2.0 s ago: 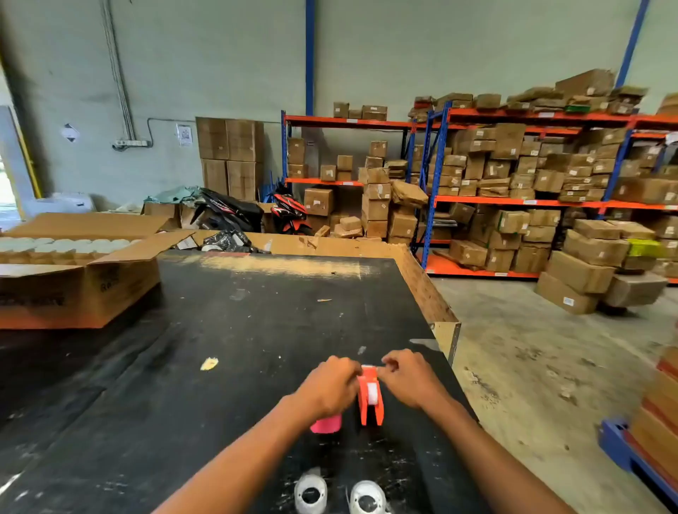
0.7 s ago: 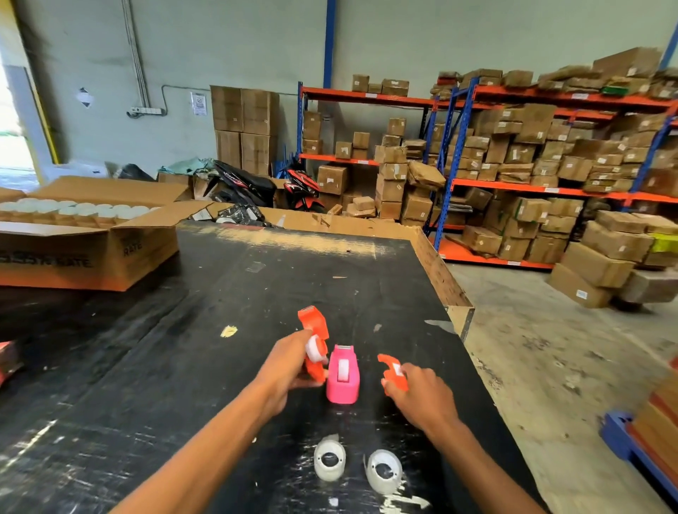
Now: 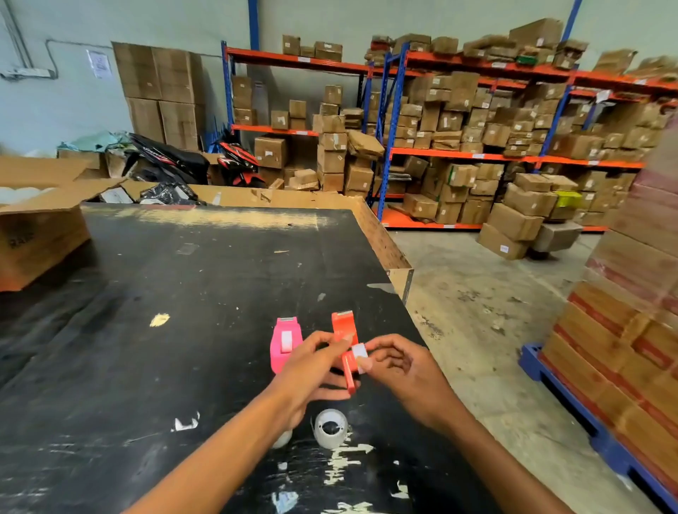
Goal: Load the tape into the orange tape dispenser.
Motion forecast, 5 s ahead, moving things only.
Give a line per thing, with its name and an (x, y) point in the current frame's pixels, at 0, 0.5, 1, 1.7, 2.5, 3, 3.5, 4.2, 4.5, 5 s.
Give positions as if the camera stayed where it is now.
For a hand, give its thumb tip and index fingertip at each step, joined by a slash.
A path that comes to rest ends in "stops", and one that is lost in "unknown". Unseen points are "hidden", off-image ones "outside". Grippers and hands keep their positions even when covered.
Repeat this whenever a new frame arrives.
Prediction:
orange tape dispenser body: (345, 344) (320, 360) (271, 364) (280, 355) (265, 347) (269, 344) (258, 336) (258, 325) (264, 324) (265, 332)
orange dispenser side cover: (333, 341) (330, 347) (330, 347) (330, 347) (318, 342) (297, 339) (290, 340) (293, 332) (295, 332) (309, 340)
empty white tape core: (360, 355) (384, 418) stops
clear tape roll: (331, 428) (331, 428) (306, 373) (294, 362) (278, 360) (284, 357) (280, 352) (285, 341) (286, 339) (301, 351)
left hand: (351, 337)/(350, 346) (323, 351)/(323, 355) (285, 359)/(285, 357) (285, 354)/(299, 360) (268, 342)/(278, 348) (273, 336)/(288, 348) (269, 319)/(287, 307) (275, 307)/(287, 288) (277, 306)/(286, 287) (296, 322)/(299, 294)
right hand: (360, 363)/(362, 351) (346, 417)/(356, 379) (300, 377)/(295, 358) (291, 374)/(287, 348) (312, 345)/(311, 327) (295, 342)/(291, 319) (290, 337)/(278, 334) (289, 308)/(285, 281) (278, 334)/(276, 317) (294, 286)/(293, 289)

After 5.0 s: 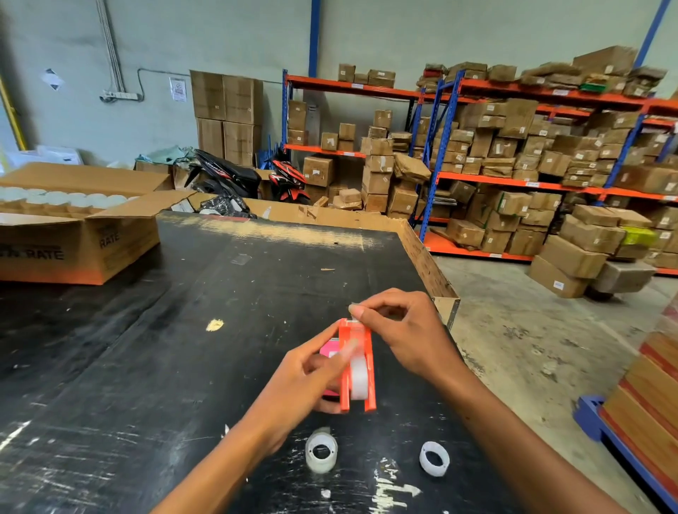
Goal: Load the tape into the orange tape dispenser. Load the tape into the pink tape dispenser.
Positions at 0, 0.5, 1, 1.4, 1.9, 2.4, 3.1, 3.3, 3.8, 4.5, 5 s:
orange tape dispenser body: (356, 362) (362, 380) (403, 361) (405, 356) (376, 370) stops
orange dispenser side cover: (370, 368) (368, 382) (403, 371) (400, 371) (390, 371) stops
empty white tape core: (334, 360) (334, 360) (334, 360) (334, 360) (334, 360) (340, 352) (349, 340) (349, 344) (348, 366) (380, 433) (376, 440)
clear tape roll: (358, 377) (354, 393) (393, 371) (391, 365) (385, 365) stops
small clear plastic spindle: hidden hidden hidden hidden hidden hidden hidden (354, 379) (354, 379) (340, 432) (315, 391)
left hand: (357, 347)/(357, 317) (361, 385)/(361, 331) (386, 352)/(373, 354) (382, 349)/(394, 371) (371, 354)/(382, 351) (344, 393)/(339, 366) (327, 380)/(320, 338) (328, 336)/(337, 342) (334, 361)/(344, 362) (344, 422)/(347, 416) (307, 383)/(320, 384)
right hand: (353, 309)/(350, 312) (358, 329)/(356, 336) (396, 353)/(384, 360) (395, 359)/(392, 374) (405, 351)/(401, 364) (323, 348)/(340, 348) (357, 334)/(361, 348) (355, 336)/(350, 346) (347, 363)/(351, 359) (379, 446)/(385, 427) (323, 461)/(338, 434)

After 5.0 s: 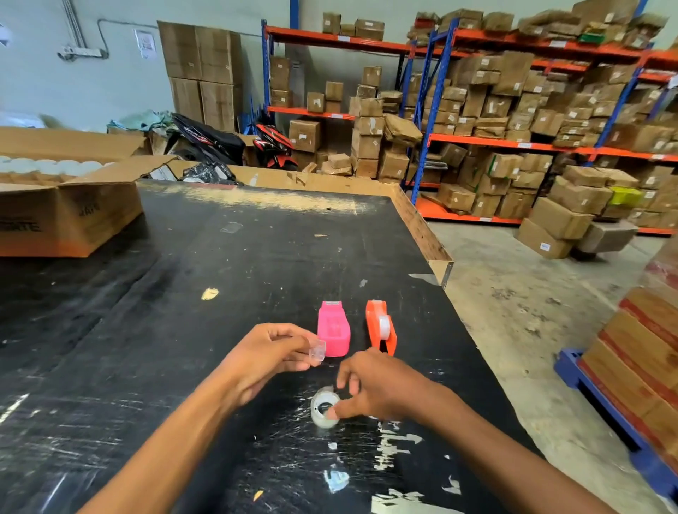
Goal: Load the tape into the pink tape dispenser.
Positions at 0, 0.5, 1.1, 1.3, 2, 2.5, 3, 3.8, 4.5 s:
clear tape roll: (325, 408) (323, 337) (329, 320) (331, 318) (328, 312) (340, 308) (334, 319) stops
small clear plastic spindle: (317, 352) (299, 343) (319, 319) (325, 317) (328, 312) hidden hidden hidden hidden
left hand: (308, 344)/(322, 345) (295, 340)/(299, 334) (314, 321)/(314, 322) (320, 313)/(325, 317) (336, 311)/(336, 306) (321, 306)/(334, 306) (319, 325)/(323, 319) (322, 326)/(324, 318) (329, 317)/(331, 317)
right hand: (327, 416)/(341, 391) (322, 350)/(322, 311) (322, 338)/(327, 293) (322, 337)/(332, 280) (325, 327)/(331, 281) (334, 318)/(334, 295) (324, 326)/(326, 320) (341, 311)/(332, 306) (334, 309)/(334, 313)

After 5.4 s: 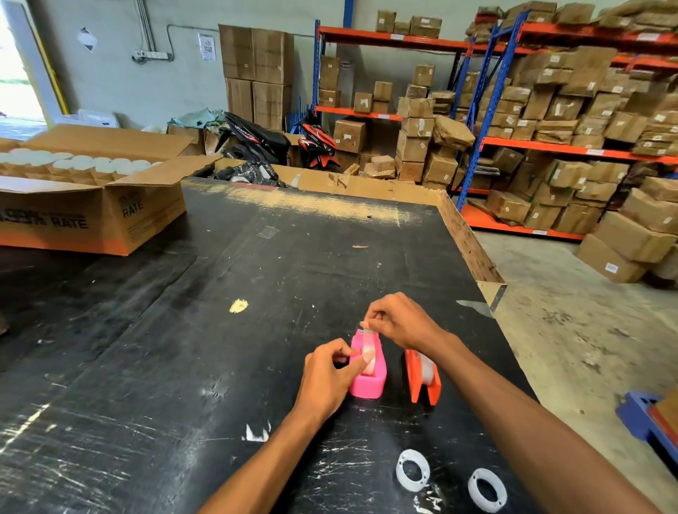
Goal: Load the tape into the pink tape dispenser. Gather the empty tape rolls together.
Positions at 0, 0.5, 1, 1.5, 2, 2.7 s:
empty white tape core: (487, 490) (487, 490) (487, 490) (487, 490) (482, 483) (328, 376)
empty white tape core: (412, 469) (412, 469) (412, 469) (412, 469) (412, 471) (269, 367)
left hand: (370, 355)/(358, 368) (371, 356)/(361, 367) (374, 352)/(366, 367) (371, 350)/(360, 337) (425, 497)/(430, 452) (275, 376)/(276, 347)
right hand: (365, 321)/(367, 327) (365, 327)/(366, 329) (376, 317)/(371, 327) (450, 340)/(448, 351) (469, 497)/(470, 458) (324, 379)/(332, 361)

